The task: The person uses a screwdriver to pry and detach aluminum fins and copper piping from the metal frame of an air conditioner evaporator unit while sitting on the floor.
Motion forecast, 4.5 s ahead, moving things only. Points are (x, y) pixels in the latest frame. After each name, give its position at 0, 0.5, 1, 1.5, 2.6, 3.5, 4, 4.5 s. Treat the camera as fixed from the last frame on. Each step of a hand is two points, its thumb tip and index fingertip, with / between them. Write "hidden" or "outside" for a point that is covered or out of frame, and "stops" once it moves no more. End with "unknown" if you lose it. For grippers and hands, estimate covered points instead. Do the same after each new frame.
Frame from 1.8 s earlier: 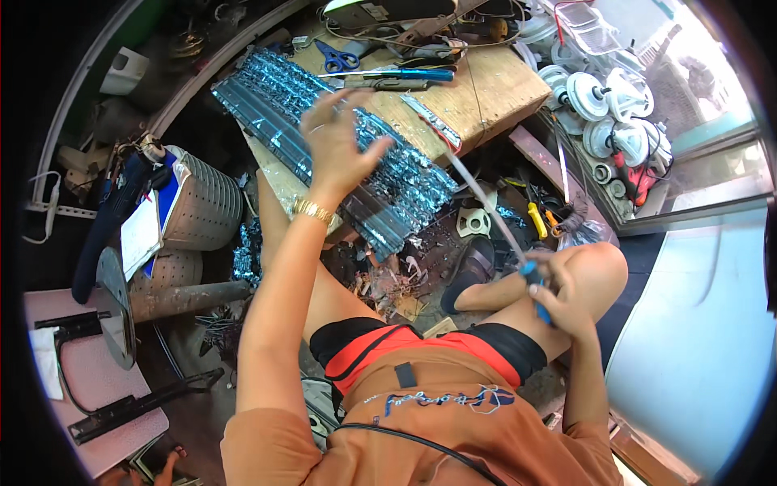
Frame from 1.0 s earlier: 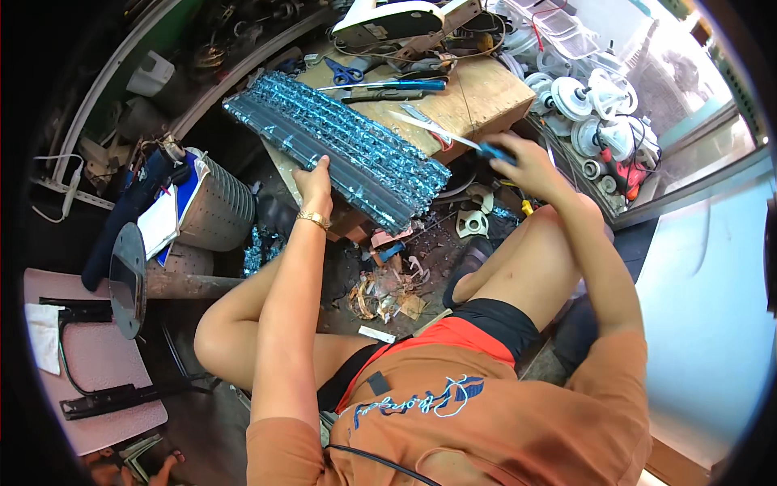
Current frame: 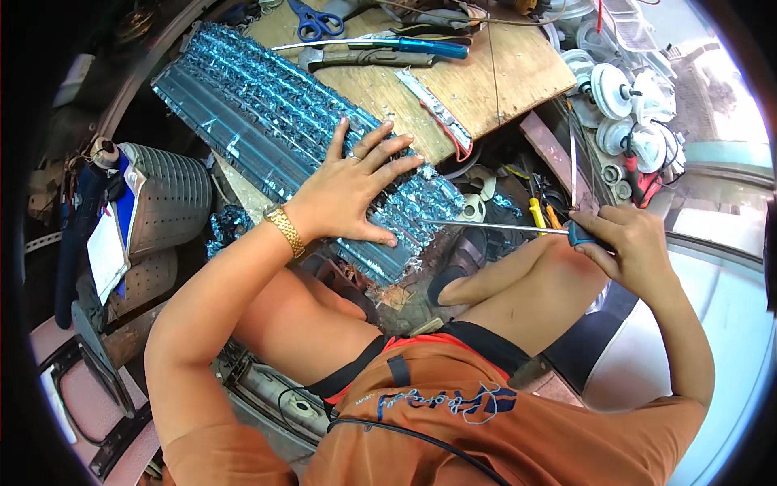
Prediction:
blue finned evaporator coil: (301, 143) (301, 145) (306, 138) (314, 141) (298, 123) (282, 134) (279, 116) (282, 131)
long screwdriver with blue and grey handle: (522, 228) (518, 205) (508, 213) (487, 211) (470, 77) (398, 57) (481, 177) (441, 153)
left hand: (393, 242)/(420, 158) (402, 232)/(426, 169) (393, 239)/(432, 177) (394, 239)/(424, 179) (323, 125)/(284, 78) (230, 124)/(213, 131) (316, 173)/(264, 110) (328, 218)/(284, 136)
right hand: (585, 252)/(582, 218) (581, 199)/(573, 161) (556, 199)/(559, 166) (516, 179)/(536, 162) (509, 86)/(520, 89) (438, 84)/(429, 60) (538, 174)/(494, 143) (503, 145)/(465, 116)

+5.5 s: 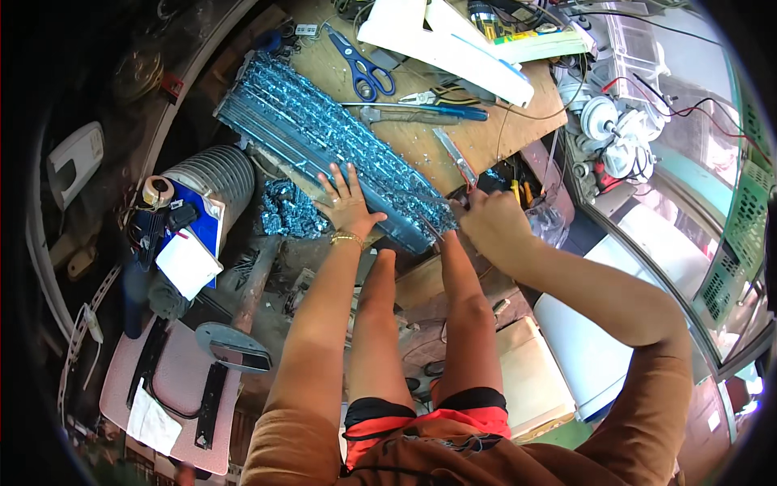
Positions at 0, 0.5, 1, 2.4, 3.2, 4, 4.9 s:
blue finned evaporator coil: (334, 149) (337, 152) hidden (346, 150) (350, 147) (321, 154) (321, 136)
long screwdriver with blue and grey handle: (452, 203) (456, 173) (447, 160) (456, 147) stops
right hand: (468, 222)/(463, 206) (480, 172)/(480, 158) (471, 147)/(475, 126) (428, 225)/(437, 223) (435, 221)/(442, 218) (403, 208)/(402, 218) (387, 196)/(386, 198)

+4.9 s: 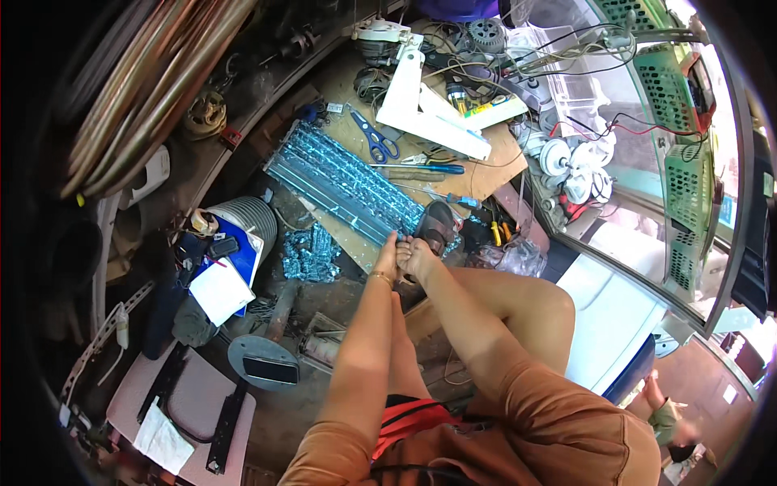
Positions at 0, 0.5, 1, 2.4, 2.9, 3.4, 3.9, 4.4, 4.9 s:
blue finned evaporator coil: (354, 191) (367, 182) (362, 179) (364, 176) (360, 169) (353, 176) (354, 173) (383, 195) (382, 202)
left hand: (396, 230)/(405, 239) (383, 204)/(352, 192) (343, 202)/(341, 173) (335, 170)/(297, 134) (336, 173)/(299, 133) (334, 175)/(299, 133) (368, 210)/(358, 204) (380, 252)/(368, 237) (396, 237)/(379, 204)
right hand: (404, 235)/(404, 236) (414, 234)/(416, 236) (405, 240)/(404, 249) (394, 218)/(391, 224) (401, 207)/(397, 222) (393, 207)/(388, 220) (407, 185)/(375, 210) (510, 238)/(505, 238) (479, 229)/(483, 217)

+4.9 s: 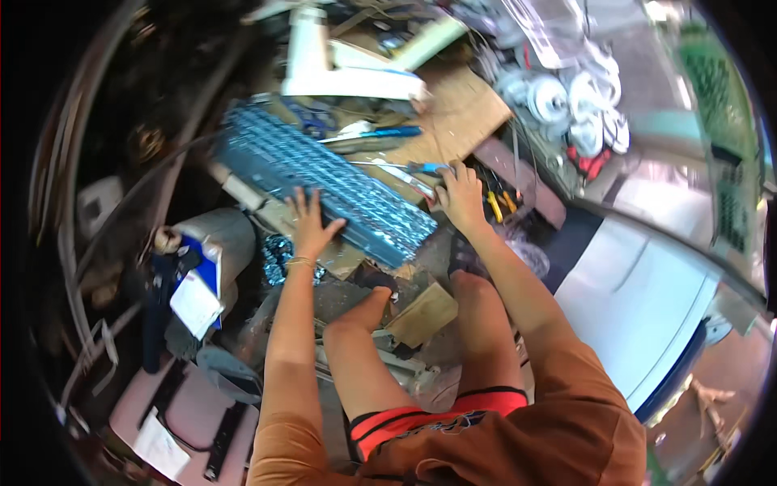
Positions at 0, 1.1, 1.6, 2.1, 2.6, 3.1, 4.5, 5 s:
blue finned evaporator coil: (325, 182) (349, 198) (349, 203) (351, 205) (352, 206) (355, 206) (345, 199) (341, 196)
long screwdriver with blue and grey handle: (407, 165) (438, 161) (466, 254) (463, 259) (458, 249) (455, 237) (452, 205) (422, 234)
left hand: (356, 222)/(328, 186) (352, 219)/(322, 188) (394, 236)/(402, 196) (394, 242)/(402, 198) (396, 241)/(403, 199) (396, 243)/(402, 200) (398, 235)/(402, 196) (394, 226)/(402, 197)
right hand: (454, 196)/(457, 180) (472, 182)/(474, 170) (497, 271)/(499, 258) (499, 272)/(499, 258) (502, 260)/(504, 245) (500, 243)/(501, 225) (472, 200)/(483, 188) (447, 234)/(458, 227)

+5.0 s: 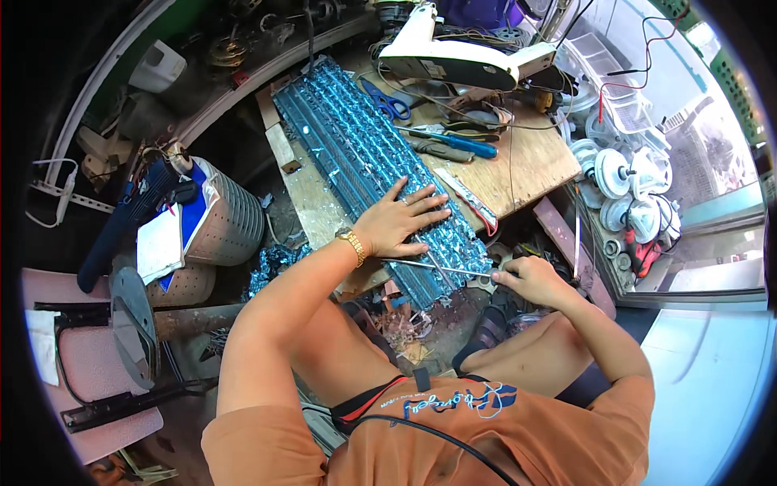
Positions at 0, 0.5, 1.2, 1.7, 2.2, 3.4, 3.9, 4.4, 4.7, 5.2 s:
blue finned evaporator coil: (376, 180) (380, 179) (376, 177) (374, 170) (371, 169) (351, 112) (294, 84) (272, 35) outside outside
long screwdriver with blue and grey handle: (461, 271) (552, 245) (434, 149) (442, 151) stops
left hand: (428, 250)/(448, 212) (424, 254)/(450, 212) (423, 264)/(438, 221) (387, 210)/(366, 150) (378, 221)/(339, 158) (365, 193)/(354, 165) (323, 127)/(320, 142) outside outside outside
right hand: (493, 279)/(504, 280) (577, 265)/(585, 255) (447, 200)/(455, 195) (431, 295)/(444, 300) (409, 260)/(414, 276) (320, 116)/(311, 110) (264, 120)/(252, 113) (297, 108)/(281, 106) (302, 56)/(286, 51) outside

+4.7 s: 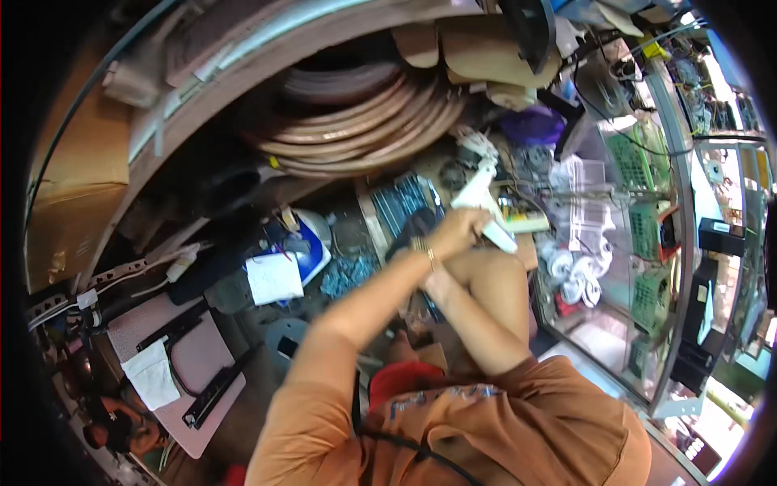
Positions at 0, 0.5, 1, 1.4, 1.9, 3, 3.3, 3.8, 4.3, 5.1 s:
blue finned evaporator coil: (408, 213) (422, 248) (427, 254) (439, 272) (443, 269) (423, 286) (417, 272) (413, 258) (416, 259) (413, 265)
red and silver utility knife: (468, 280) (468, 280) (468, 280) (468, 280) (468, 280) (468, 280) (473, 284) (481, 289) (489, 295) (431, 281)
left hand: (490, 224)/(482, 230) (453, 161)/(438, 170) (381, 255)/(378, 223) (412, 256)/(388, 222) (415, 217)/(391, 189) (345, 231)/(345, 231) (353, 239)/(340, 232) (350, 245)/(343, 241) (349, 243)/(338, 244) (399, 247)/(396, 238)
right hand: (420, 245)/(417, 251) (419, 213)/(420, 219) (510, 241)/(496, 233) (542, 339)/(540, 332) (447, 333)/(454, 321) (450, 301)/(446, 292) (467, 278)/(461, 274) (475, 274)/(477, 265) (486, 296)/(489, 290) (405, 272)/(406, 269)

